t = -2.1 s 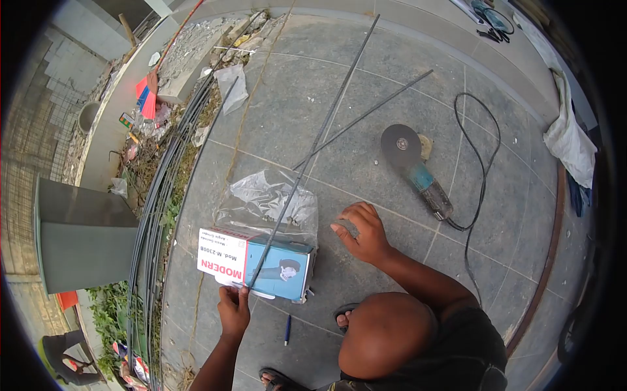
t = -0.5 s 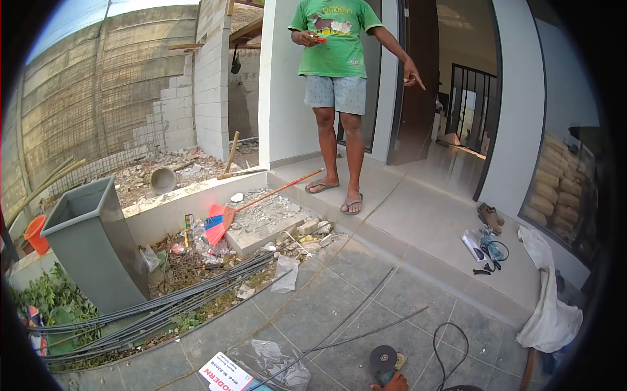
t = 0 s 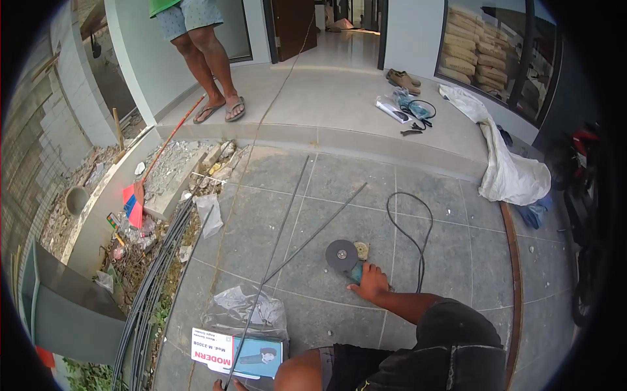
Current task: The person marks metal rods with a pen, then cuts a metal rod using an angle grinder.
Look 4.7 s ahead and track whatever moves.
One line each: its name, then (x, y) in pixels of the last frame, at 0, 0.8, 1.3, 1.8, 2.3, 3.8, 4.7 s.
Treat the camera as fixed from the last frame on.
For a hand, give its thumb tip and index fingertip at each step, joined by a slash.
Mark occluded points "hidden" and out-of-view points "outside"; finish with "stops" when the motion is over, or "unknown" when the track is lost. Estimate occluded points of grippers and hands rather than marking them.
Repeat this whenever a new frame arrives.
teal angle grinder: (355, 271) (347, 289) (287, 340) (287, 333) (282, 341) (273, 350) (255, 345)
left hand: (237, 379)/(220, 381) (322, 340)/(312, 332) (292, 343)/(277, 336) (280, 349)/(258, 342) (274, 357)/(270, 359) (266, 364)/(260, 369) (258, 346)/(242, 346)
right hand: (351, 288)/(369, 269) (355, 307)/(354, 292) (317, 359)/(306, 337) (318, 356)/(306, 338) (320, 360)/(304, 345) (315, 368)/(298, 353) (287, 364)/(274, 345)

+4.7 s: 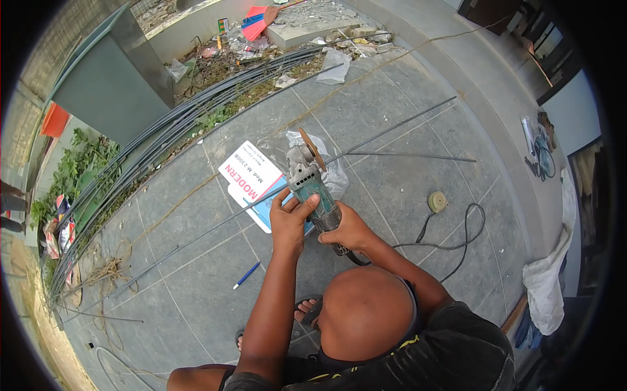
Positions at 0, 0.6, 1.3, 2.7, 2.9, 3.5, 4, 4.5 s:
teal angle grinder: (315, 194) (319, 188) (318, 184) stops
left hand: (316, 196)/(291, 188) (310, 187)/(292, 179) (237, 208)/(229, 212) (236, 207)/(236, 215) stops
right hand: (320, 239)/(321, 211) (319, 223)/(325, 205) (316, 215)/(326, 197) (319, 210)/(324, 199) stops

